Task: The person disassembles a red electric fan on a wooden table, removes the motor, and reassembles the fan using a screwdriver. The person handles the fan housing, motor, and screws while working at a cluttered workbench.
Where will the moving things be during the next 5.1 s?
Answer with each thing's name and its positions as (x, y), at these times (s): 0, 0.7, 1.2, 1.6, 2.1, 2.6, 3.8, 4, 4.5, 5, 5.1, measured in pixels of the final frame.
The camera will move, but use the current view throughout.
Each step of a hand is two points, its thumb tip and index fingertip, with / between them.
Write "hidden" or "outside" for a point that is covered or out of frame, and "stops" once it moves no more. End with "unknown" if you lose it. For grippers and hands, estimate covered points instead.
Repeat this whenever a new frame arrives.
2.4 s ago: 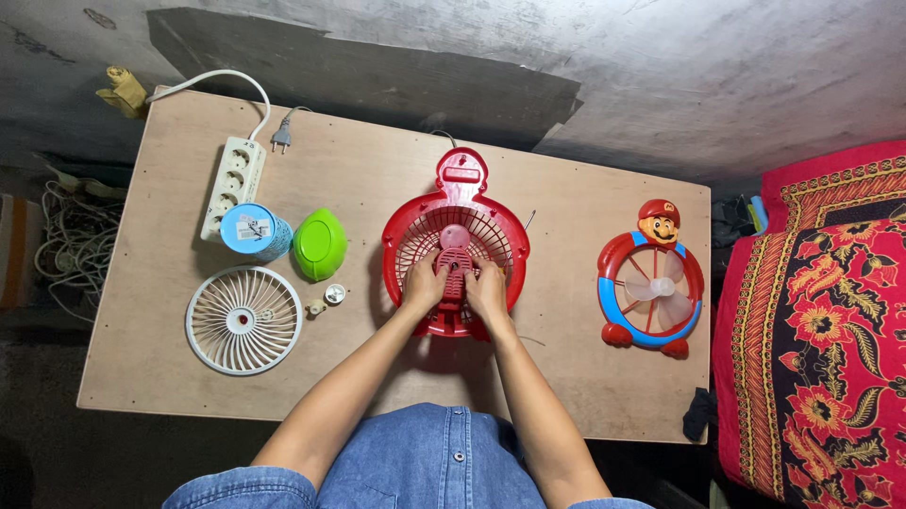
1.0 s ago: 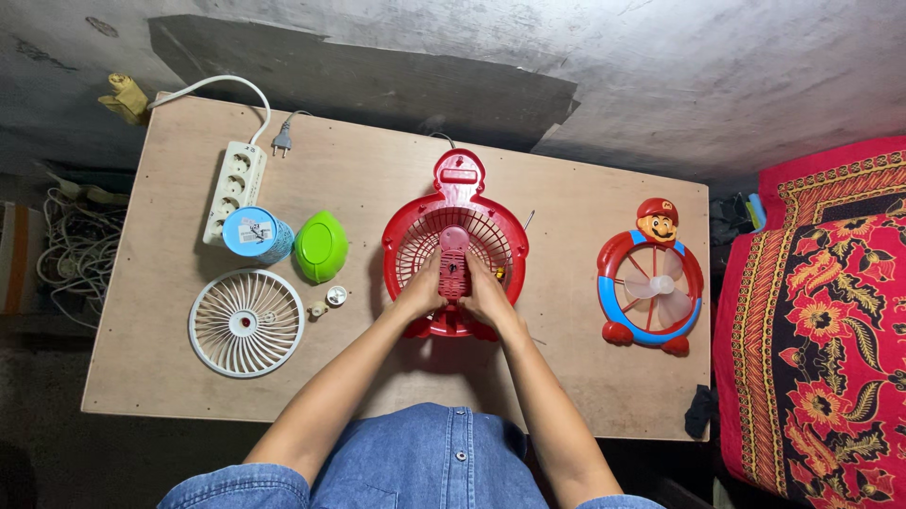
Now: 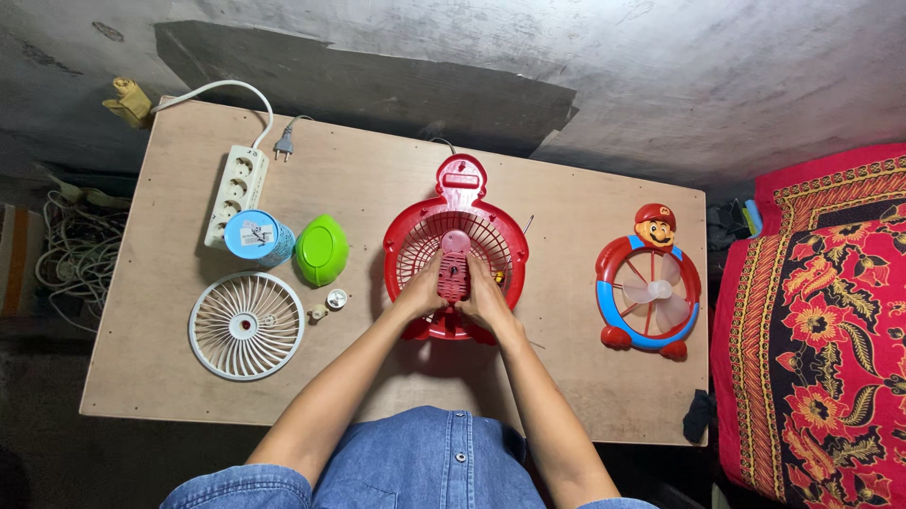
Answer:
yellow and black screwdriver: (500, 274) (500, 274) (500, 274) (500, 274) (500, 274) (500, 274) (500, 274) (520, 275) (636, 223) (567, 210) (542, 206)
left hand: (447, 303)/(437, 248) (448, 303)/(437, 247) (450, 304)/(438, 245) (450, 295)/(443, 240) (444, 276)/(439, 254) (448, 277)/(442, 240) (504, 274)/(484, 234) (513, 271)/(493, 232) (556, 264)/(544, 228) (497, 256)/(515, 232) (479, 252)/(492, 230)
right hand: (457, 304)/(471, 250) (458, 304)/(467, 250) (458, 301)/(467, 248) (460, 296)/(467, 244) (470, 269)/(470, 247) (472, 266)/(474, 242) (525, 276)/(515, 259) (532, 274)/(527, 268) (627, 233)/(624, 229) (574, 224)/(583, 197) (551, 209)/(558, 191)

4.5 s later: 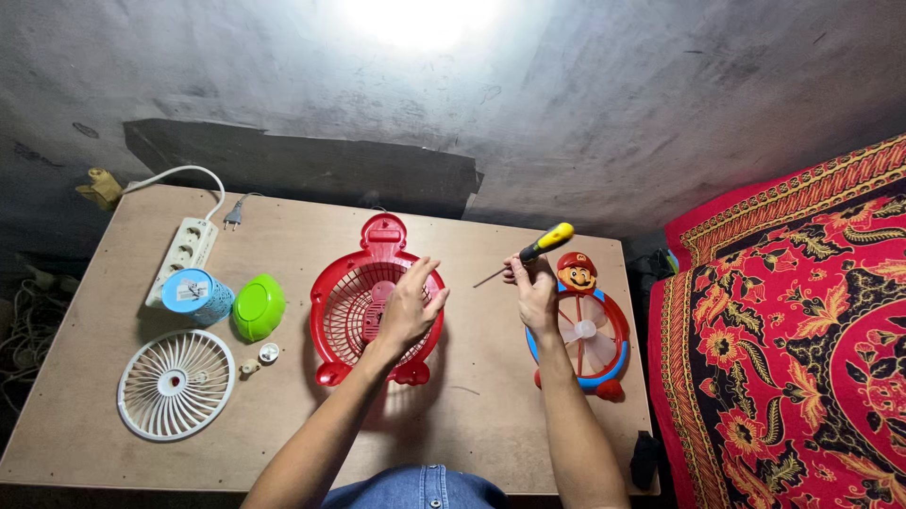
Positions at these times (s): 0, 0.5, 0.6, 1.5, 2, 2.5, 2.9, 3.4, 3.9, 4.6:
yellow and black screwdriver: (527, 254) (449, 240) (424, 237) (390, 261) (391, 261) (369, 264) (365, 259) (366, 259) hidden hidden
left hand: (446, 290)/(435, 259) (391, 285)/(406, 262) (378, 284)/(390, 263) (386, 316)/(363, 283) (388, 317)/(363, 283) (387, 319)/(365, 281) (389, 317)/(366, 278) (375, 293)/(360, 259) (372, 267)/(369, 255) (391, 336)/(372, 288)
right hand: (514, 262)/(512, 259) (445, 249)/(456, 227) (420, 235)/(431, 222) (381, 256)/(391, 242) (381, 256)/(389, 242) (360, 272)/(355, 235) (366, 252)/(357, 235) (366, 247)/(358, 234) (345, 254)/(346, 236) (354, 262)/(353, 255)

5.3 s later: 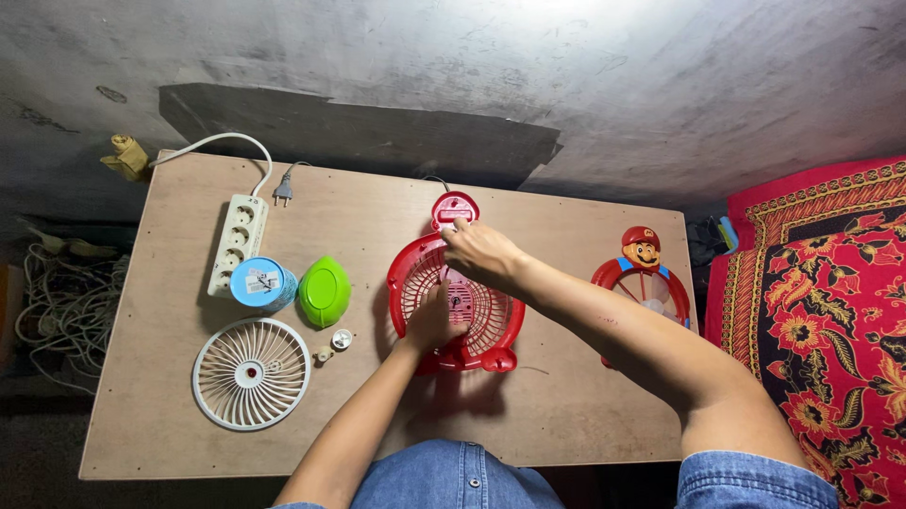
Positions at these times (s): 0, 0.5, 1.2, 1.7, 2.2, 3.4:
right hand: (451, 258)/(456, 247) (453, 271)/(465, 258) (454, 268)/(466, 255) (460, 244)/(464, 239) (451, 259)/(458, 262) (497, 284)/(488, 273)

